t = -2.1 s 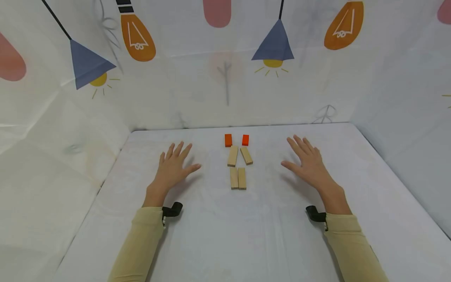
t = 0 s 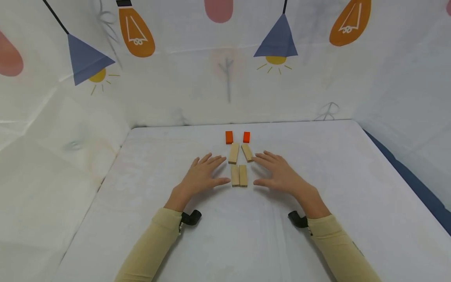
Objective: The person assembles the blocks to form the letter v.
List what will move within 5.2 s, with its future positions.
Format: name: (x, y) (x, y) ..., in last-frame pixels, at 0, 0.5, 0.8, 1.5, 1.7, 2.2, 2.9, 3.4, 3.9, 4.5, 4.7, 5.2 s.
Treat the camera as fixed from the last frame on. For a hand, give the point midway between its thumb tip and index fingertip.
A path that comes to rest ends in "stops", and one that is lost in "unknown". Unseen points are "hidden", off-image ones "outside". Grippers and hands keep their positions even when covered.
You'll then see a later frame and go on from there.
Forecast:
left hand: (228, 170) (233, 175) (235, 176) (238, 176) (239, 175) unknown
right hand: (254, 172) (249, 176) (246, 180) stops

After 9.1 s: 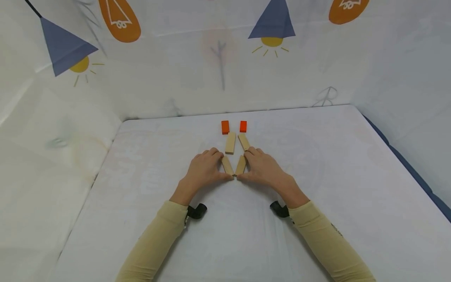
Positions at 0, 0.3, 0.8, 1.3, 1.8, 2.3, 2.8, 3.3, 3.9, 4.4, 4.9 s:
left hand: (228, 169) (228, 169) (228, 168) (228, 168) (228, 168) (228, 164) (229, 163) (234, 163) (234, 169) (238, 171) (238, 171)
right hand: (242, 168) (242, 167) (242, 167) (242, 167) (242, 166) (242, 165) (246, 157) (248, 151) (248, 146) (248, 142) unknown

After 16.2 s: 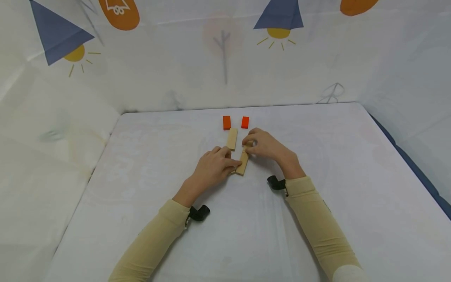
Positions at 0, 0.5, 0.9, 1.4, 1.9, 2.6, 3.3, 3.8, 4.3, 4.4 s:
right hand: (245, 148) (246, 148) (246, 148) (246, 146) (248, 139) (249, 123) stops

